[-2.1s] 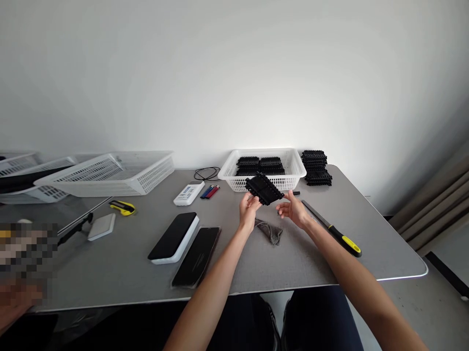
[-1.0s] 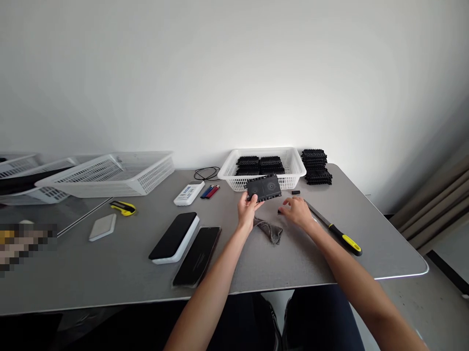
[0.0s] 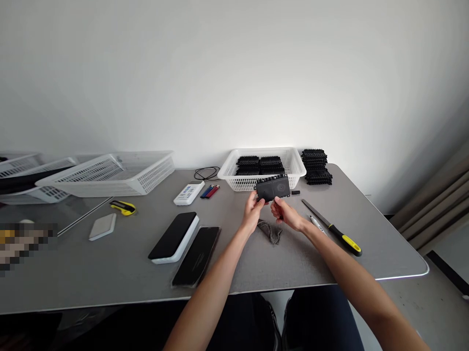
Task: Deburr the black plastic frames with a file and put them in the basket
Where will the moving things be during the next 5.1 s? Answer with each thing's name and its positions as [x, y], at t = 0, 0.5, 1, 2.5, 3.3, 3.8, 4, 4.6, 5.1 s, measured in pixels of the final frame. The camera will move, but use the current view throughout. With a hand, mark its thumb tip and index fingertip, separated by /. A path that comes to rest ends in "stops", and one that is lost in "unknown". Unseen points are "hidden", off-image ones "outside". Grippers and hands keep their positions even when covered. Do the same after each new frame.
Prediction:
black plastic frame: [273, 188] [281, 190] [284, 193] [277, 190] [264, 186] stops
small orange utility knife: [277, 203] [278, 205] [279, 206] [288, 200] [276, 214] [278, 217] stops
left hand: [266, 198]/[264, 192] [273, 204]/[272, 196] [274, 205]/[273, 197] [269, 201]/[267, 193] [259, 196]/[253, 190] stops
right hand: [274, 198]/[277, 211] [277, 205]/[279, 210] [277, 205]/[279, 211] [286, 199]/[289, 204] [273, 219]/[274, 217] [276, 205]/[276, 209] [278, 203]/[279, 207] [279, 201]/[281, 205] [289, 195]/[287, 199]

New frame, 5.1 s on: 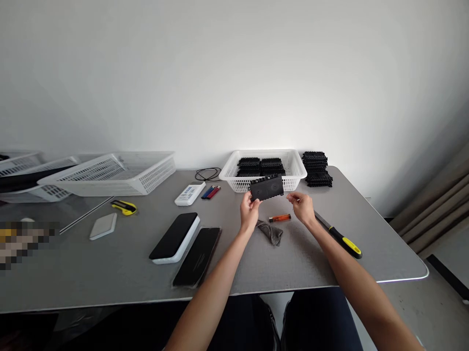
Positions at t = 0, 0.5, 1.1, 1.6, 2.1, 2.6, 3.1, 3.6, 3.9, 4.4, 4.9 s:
black plastic frame: [267, 188] [273, 192] [271, 192] [276, 195] [277, 199] [279, 200] [281, 195] [275, 199] [268, 198] [269, 200] [274, 201]
metal file with black and yellow handle: [331, 229] [331, 229] [329, 227] [326, 204] [292, 181] [294, 185] [302, 183] [297, 184] [301, 182] [290, 193] [282, 203]
left hand: [260, 197]/[255, 191] [265, 198]/[264, 193] [264, 198]/[258, 194] [259, 205]/[264, 209] [259, 205]/[265, 213] [260, 206]/[266, 214] [259, 195]/[255, 186] [267, 199]/[261, 195] [260, 198]/[255, 192] [261, 198]/[255, 193] [266, 200]/[261, 194]
right hand: [289, 197]/[287, 200] [286, 193]/[284, 190] [331, 233]/[334, 229] [331, 208]/[324, 212] [296, 183]/[291, 190] [292, 193]/[289, 196] [295, 192]/[293, 191] [296, 191]/[291, 190] [303, 189]/[298, 188] [293, 194]/[301, 207] [284, 202]/[299, 213]

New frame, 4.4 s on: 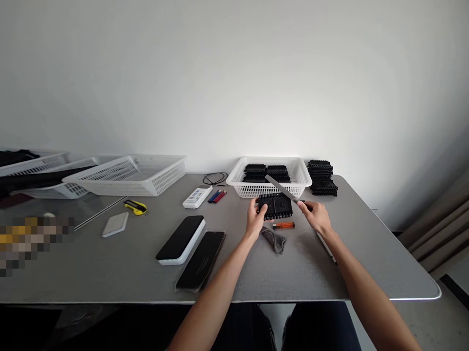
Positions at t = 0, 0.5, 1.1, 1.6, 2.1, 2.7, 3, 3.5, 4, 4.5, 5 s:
metal file with black and yellow handle: [296, 201] [287, 210] [289, 208] [287, 210] [291, 206] [291, 205] [295, 202] [294, 202] [293, 202] [293, 203] [294, 198]
right hand: [298, 202]/[306, 215] [289, 210]/[303, 221] [290, 206]/[304, 220] [288, 209]/[302, 220] [293, 205]/[305, 218] [293, 204]/[305, 218] [298, 202]/[309, 216] [297, 202]/[309, 217] [296, 203]/[307, 217] [295, 203]/[306, 218] [289, 208]/[299, 215]

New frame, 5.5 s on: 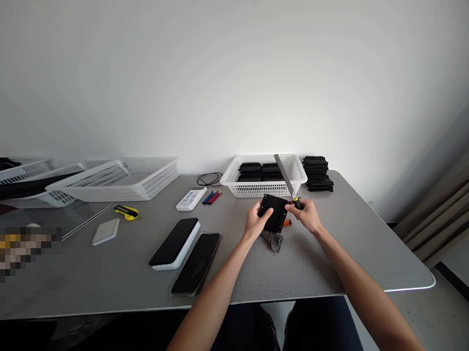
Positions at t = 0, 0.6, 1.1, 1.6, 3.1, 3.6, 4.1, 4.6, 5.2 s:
black plastic frame: [273, 213] [269, 211] [269, 210] [267, 209] [264, 208] [264, 208] [263, 208] [272, 206] [272, 207]
metal file with black and yellow handle: [292, 193] [277, 208] [277, 207] [280, 204] [287, 197] [283, 201] [288, 197] [297, 191] [281, 208]
left hand: [273, 209]/[270, 204] [269, 207]/[262, 201] [267, 207]/[260, 200] [266, 205]/[258, 199] [263, 205]/[254, 198] [263, 204]/[253, 198] [261, 205]/[251, 203] [268, 206]/[260, 199] [269, 209]/[263, 199]
right hand: [286, 205]/[290, 209] [280, 209]/[292, 223] [280, 209]/[291, 223] [282, 207]/[293, 222] [290, 201]/[298, 213] [286, 203]/[298, 218] [289, 201]/[298, 215] [288, 203]/[291, 206] [282, 207]/[295, 218]

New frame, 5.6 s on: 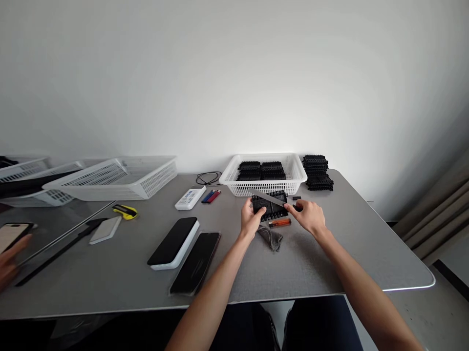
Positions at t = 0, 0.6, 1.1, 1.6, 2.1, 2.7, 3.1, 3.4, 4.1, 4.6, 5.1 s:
black plastic frame: [270, 206] [271, 206] [269, 205] [268, 205] [268, 204] [269, 204] [268, 205] [268, 205] [278, 211] [273, 207] [274, 218]
metal file with black and yellow handle: [284, 205] [279, 208] [281, 206] [288, 199] [288, 198] [288, 199] [290, 196] [290, 197] [294, 190] [295, 191] [287, 195]
left hand: [267, 208]/[260, 198] [267, 207]/[261, 201] [266, 207]/[259, 199] [265, 207]/[258, 199] [265, 207]/[258, 198] [266, 208]/[258, 199] [265, 207]/[257, 199] [265, 207]/[257, 198] [275, 215]/[265, 203] [267, 203]/[261, 204] [268, 203]/[263, 213]
right hand: [285, 204]/[297, 215] [282, 207]/[294, 215] [283, 206]/[295, 214] [291, 201]/[302, 212] [291, 201]/[302, 211] [292, 200]/[302, 209] [294, 198]/[304, 210] [294, 198]/[304, 210] [292, 199]/[297, 206] [288, 202]/[293, 207] [284, 207]/[290, 213]

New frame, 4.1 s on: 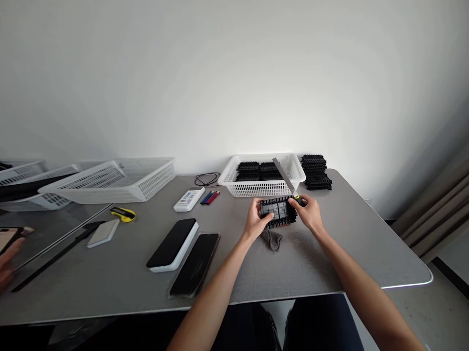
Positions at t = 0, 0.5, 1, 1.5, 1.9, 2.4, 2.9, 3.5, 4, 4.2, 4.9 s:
black plastic frame: [277, 212] [272, 207] [273, 218] [283, 214] [275, 207] [270, 207] [271, 208] [270, 207] [269, 205] [274, 204] [278, 204]
metal file with black and yellow handle: [292, 190] [294, 191] [286, 196] [301, 186] [288, 193] [279, 203] [280, 201] [280, 202] [281, 195] [292, 188] [298, 187]
left hand: [274, 215]/[264, 203] [266, 203]/[260, 204] [267, 203]/[262, 213] [275, 210]/[271, 196] [268, 204]/[269, 198] [266, 204]/[263, 197] [266, 204]/[263, 198] [264, 203]/[262, 197] [264, 203]/[262, 196] [270, 208]/[266, 197] [270, 211]/[271, 204]
right hand: [291, 199]/[296, 206] [287, 202]/[292, 207] [283, 207]/[289, 213] [293, 196]/[294, 200] [285, 206]/[290, 210] [281, 208]/[290, 217] [284, 207]/[290, 212] [283, 208]/[290, 216] [286, 203]/[290, 211] [284, 203]/[294, 204] [293, 195]/[295, 204]

